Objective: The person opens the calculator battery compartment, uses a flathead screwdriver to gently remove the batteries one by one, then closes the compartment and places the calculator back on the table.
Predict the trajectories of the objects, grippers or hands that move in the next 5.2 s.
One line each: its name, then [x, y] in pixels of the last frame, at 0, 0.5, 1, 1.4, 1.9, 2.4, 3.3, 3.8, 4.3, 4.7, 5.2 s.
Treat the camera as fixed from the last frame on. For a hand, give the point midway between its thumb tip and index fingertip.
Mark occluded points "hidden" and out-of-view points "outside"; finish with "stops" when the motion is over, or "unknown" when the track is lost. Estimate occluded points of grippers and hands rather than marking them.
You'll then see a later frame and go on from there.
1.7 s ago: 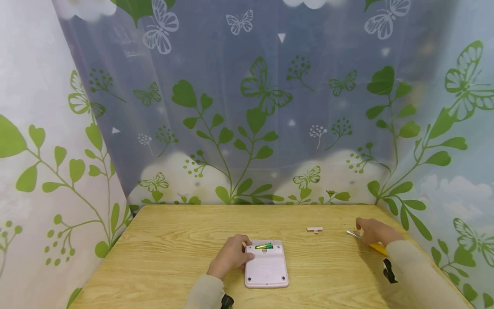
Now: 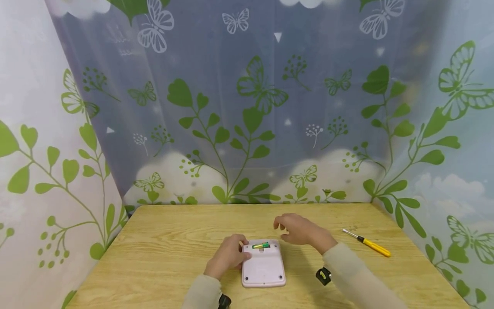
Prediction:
right hand: [276, 230] [270, 234] [265, 237] [262, 238] [260, 240] [259, 241] [258, 242] [258, 242] [255, 241] stops

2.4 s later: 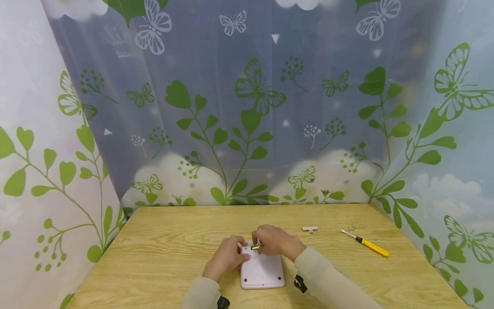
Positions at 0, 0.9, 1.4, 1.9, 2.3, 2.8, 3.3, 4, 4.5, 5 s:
green and gold battery: [258, 247] [258, 248] [258, 247] [257, 246] [258, 244] [258, 243] [260, 242] [264, 243] [266, 243] [270, 243]
right hand: [257, 243] [257, 244] [256, 244] [253, 242] [255, 241] [254, 240] [257, 239] [262, 240] [265, 239] [268, 238]

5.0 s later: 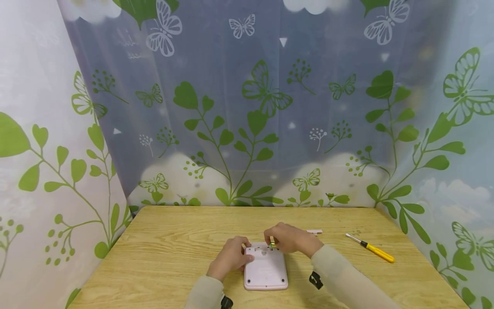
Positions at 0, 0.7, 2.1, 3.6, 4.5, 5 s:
green and gold battery: [274, 245] [279, 244] [297, 246] [308, 248] [316, 250] [320, 251]
right hand: [272, 240] [280, 240] [298, 240] [306, 242] [312, 245] [317, 245]

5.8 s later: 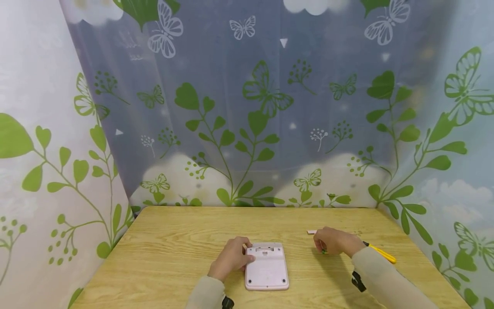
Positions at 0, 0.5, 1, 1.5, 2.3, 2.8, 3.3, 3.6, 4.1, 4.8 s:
green and gold battery: [326, 252] [328, 252] [333, 252] [336, 251] stops
right hand: [322, 245] [323, 244] [328, 243] [332, 243] [333, 243] [333, 243] [334, 243] [334, 243] [334, 243] [324, 234]

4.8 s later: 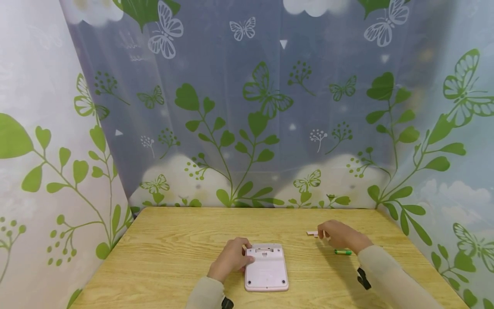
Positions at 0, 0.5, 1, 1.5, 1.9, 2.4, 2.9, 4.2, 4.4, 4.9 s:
small pink battery cover: [313, 233] [313, 233] [313, 232] [313, 233] [313, 233] [315, 235] [310, 234] [291, 238] [288, 238] [284, 240]
right hand: [323, 235] [310, 230] [307, 230] [306, 231] [306, 231] [308, 233] [305, 231] [288, 234] [286, 234] [282, 234]

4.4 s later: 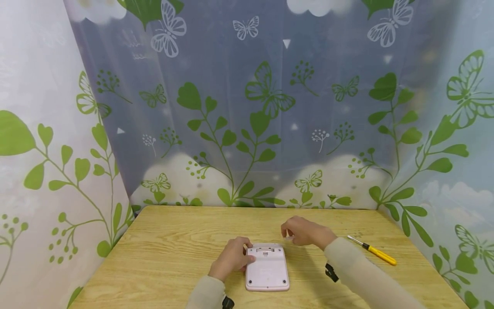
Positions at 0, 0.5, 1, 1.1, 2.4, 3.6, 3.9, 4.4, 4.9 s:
small pink battery cover: [289, 238] [285, 239] [281, 241] [280, 242] [274, 245] [267, 247] [265, 247] [263, 248] [261, 248]
right hand: [287, 234] [283, 234] [279, 236] [279, 237] [273, 241] [266, 243] [264, 243] [262, 244] [260, 245]

